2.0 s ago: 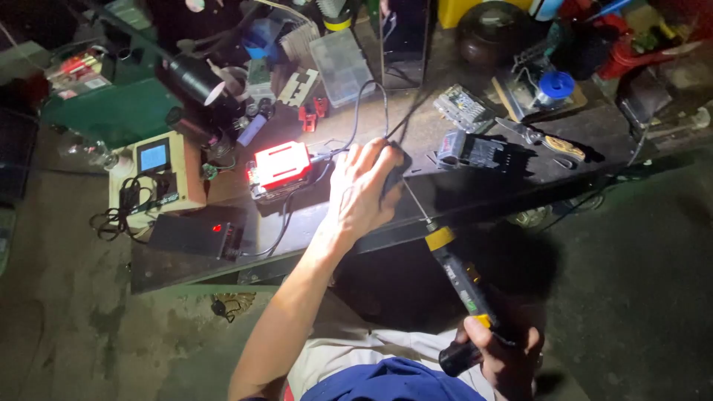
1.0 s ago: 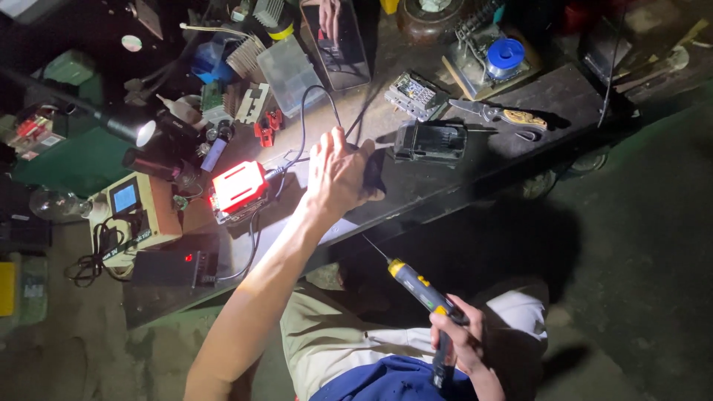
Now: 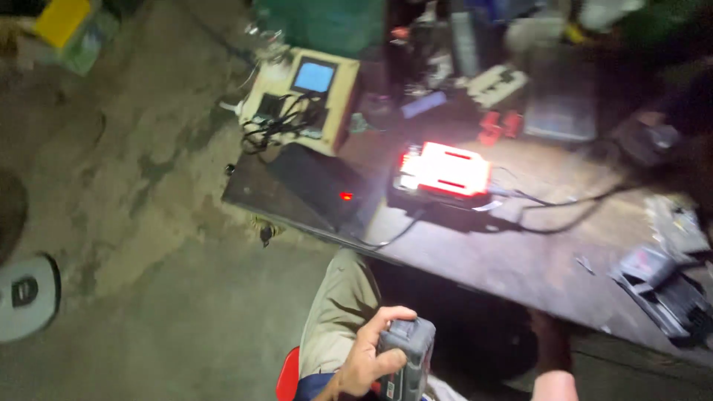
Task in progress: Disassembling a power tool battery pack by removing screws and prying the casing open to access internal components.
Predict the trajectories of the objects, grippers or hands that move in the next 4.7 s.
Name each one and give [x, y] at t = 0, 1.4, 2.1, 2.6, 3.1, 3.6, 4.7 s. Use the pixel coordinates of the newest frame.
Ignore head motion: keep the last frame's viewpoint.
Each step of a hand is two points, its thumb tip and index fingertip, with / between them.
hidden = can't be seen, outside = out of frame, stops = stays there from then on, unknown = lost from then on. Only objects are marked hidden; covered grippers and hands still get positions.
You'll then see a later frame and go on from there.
black battery pack body with blue cells: [405, 356] [421, 257] [446, 258] [495, 264] [495, 288] [518, 304] [459, 310]
black battery top cover with red latch: hidden hidden [423, 264] [459, 262] [465, 284] [494, 299] [495, 309]
left hand: [406, 355]/[414, 316] [412, 289]/[401, 213] [435, 271]/[414, 217] [511, 320]/[473, 249] [500, 338]/[491, 281] [500, 351]/[495, 272] [476, 357]/[470, 267]
right hand: [536, 318]/[533, 288] [441, 303]/[449, 240] [461, 274]/[452, 250] [465, 274]/[444, 261] [492, 310]/[467, 273] [573, 297]/[508, 250] [478, 370]/[482, 264]

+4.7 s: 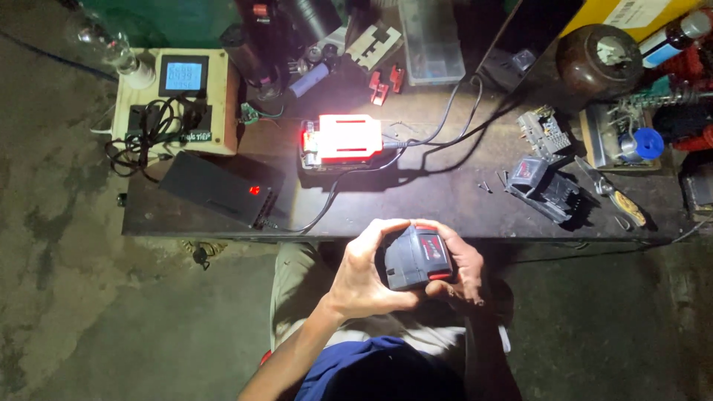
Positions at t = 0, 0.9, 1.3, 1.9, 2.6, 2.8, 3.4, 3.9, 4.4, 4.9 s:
black battery pack body with blue cells: [405, 260] [400, 293] [396, 326] [388, 337] [376, 329] [373, 328] [371, 334] [362, 328] [358, 321] [363, 322]
black battery top cover with red latch: [433, 253] [426, 289] [419, 307] [409, 331] [401, 324] [399, 324] [398, 330] [386, 328] [381, 320] [410, 310]
left hand: [423, 294]/[409, 220] [415, 320]/[407, 256] [411, 341]/[397, 291] [407, 360]/[389, 303] [399, 350]/[377, 298] [395, 352]/[372, 300] [396, 359]/[370, 304] [382, 338]/[364, 301] [388, 341]/[367, 295] [365, 343]/[374, 287]
right hand: [426, 305]/[420, 222] [421, 332]/[419, 257] [412, 314]/[403, 296] [409, 323]/[399, 307] [408, 367]/[394, 292] [387, 367]/[383, 317] [379, 371]/[385, 337] [379, 366]/[380, 329] [372, 363]/[379, 327] [419, 337]/[395, 316]

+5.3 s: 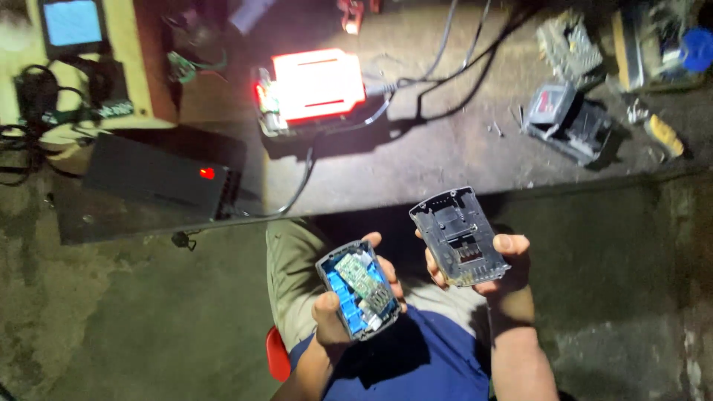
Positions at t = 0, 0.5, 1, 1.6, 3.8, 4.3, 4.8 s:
black battery pack body with blue cells: [359, 290] [347, 287] [348, 288] [357, 296] [372, 221] [381, 199] [381, 197]
black battery top cover with red latch: [459, 236] [422, 195] [433, 151] stops
left hand: [338, 297]/[377, 238] [325, 294]/[366, 234] [319, 290]/[359, 234] [339, 305]/[367, 241] [364, 210]/[315, 198] [379, 177]/[330, 175] [386, 179]/[333, 173]
right hand: [496, 244]/[422, 232] [440, 194]/[437, 221] [486, 148]/[495, 137] [433, 252]/[428, 254] outside unknown

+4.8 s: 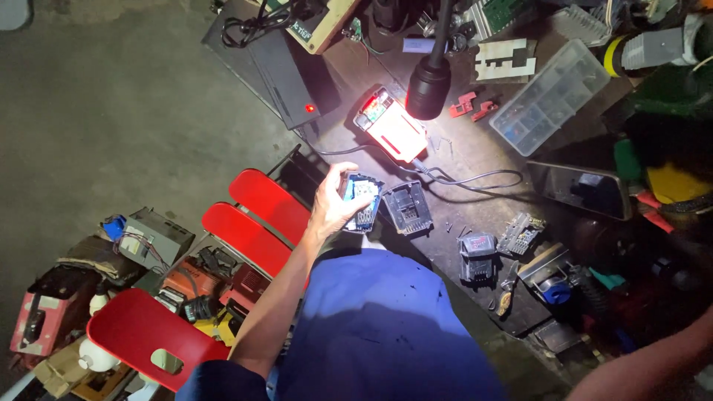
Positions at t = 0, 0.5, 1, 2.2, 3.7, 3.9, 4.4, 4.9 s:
black battery pack body with blue cells: [361, 203] [355, 203] [356, 203] [356, 198] [338, 210] [343, 206] [347, 212] [359, 216]
metal tweezers: hidden [409, 214] [385, 195] [384, 196] [360, 205] [366, 205] [384, 203] [394, 213]
left hand: [371, 199]/[356, 167] [366, 196]/[359, 172] [367, 199]/[365, 173] [365, 193]/[366, 170] [327, 217]/[355, 198] [331, 207]/[357, 196] [347, 203]/[363, 189] [368, 214]/[384, 194]
right hand: outside/[690, 295] [418, 222]/[414, 220] [392, 201]/[395, 208] [388, 200]/[388, 214] [361, 207]/[359, 201] [367, 210]/[364, 201] [381, 209]/[382, 202] [391, 210]/[391, 207]

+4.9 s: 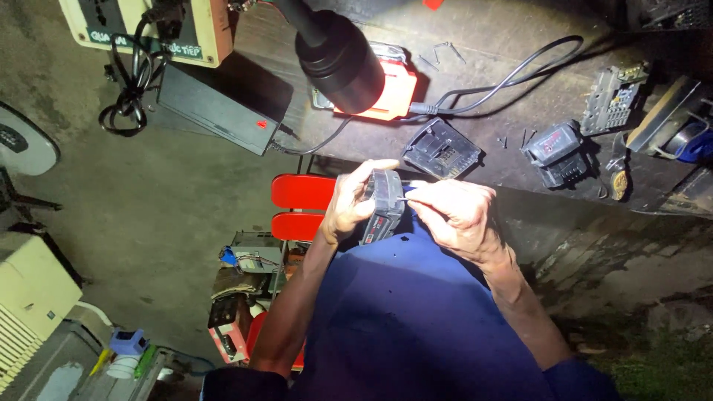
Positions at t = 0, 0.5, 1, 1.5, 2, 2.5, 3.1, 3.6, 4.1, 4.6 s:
black battery pack body with blue cells: [382, 205] [393, 196] [396, 198] [393, 198] [395, 199] [369, 196] [370, 196] [375, 202] [384, 207] [388, 209]
metal tweezers: [412, 200] [434, 205] [444, 210] [442, 214] [437, 208] [523, 174] [479, 199] [434, 225] [433, 228] hidden
long thin black screw: [524, 138] [524, 138] [524, 138] [524, 138] [524, 138] [524, 138] [520, 145] [403, 206] [405, 221] [405, 221]
left hand: [390, 200]/[398, 160] [405, 229]/[402, 157] [406, 231]/[411, 160] [408, 228]/[408, 158] [418, 228]/[396, 162] [386, 212]/[374, 160] [382, 230]/[386, 169] [385, 238]/[393, 170] [396, 238]/[405, 173] [393, 247]/[415, 183]
right hand: [407, 197]/[405, 194] [422, 203]/[425, 199] [429, 207]/[433, 206] [429, 211]/[432, 210] [426, 204]/[427, 199] [516, 159]/[518, 153] [513, 155]/[511, 153] [408, 207]/[406, 207] [406, 219]/[407, 222] [413, 230]/[411, 214]

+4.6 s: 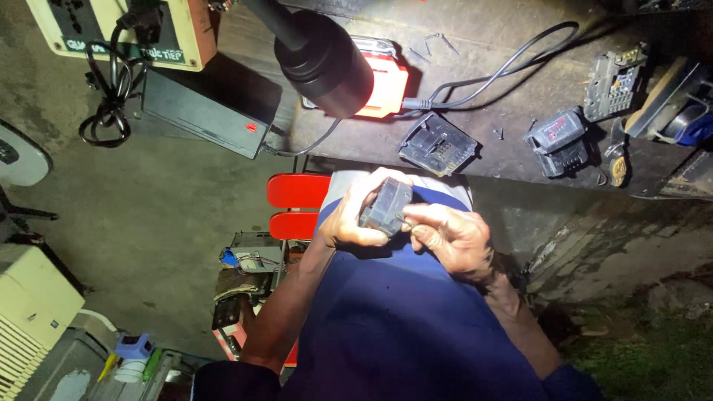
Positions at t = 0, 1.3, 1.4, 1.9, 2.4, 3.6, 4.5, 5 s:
metal tweezers: hidden hidden hidden hidden hidden hidden [462, 194] [469, 207]
left hand: [392, 245]/[411, 179] [405, 251]/[409, 179] [407, 252]/[407, 175] [392, 232]/[390, 163] [401, 227]/[388, 166] [407, 225]/[396, 181] [368, 195]/[373, 181] [355, 179]/[364, 182]
right hand: [412, 227]/[409, 212] [411, 222]/[411, 217] [409, 217]/[409, 208] [411, 210]/[403, 203] [400, 214]/[394, 209] [405, 216]/[400, 215] [406, 202]/[400, 193] [401, 205]/[395, 192]

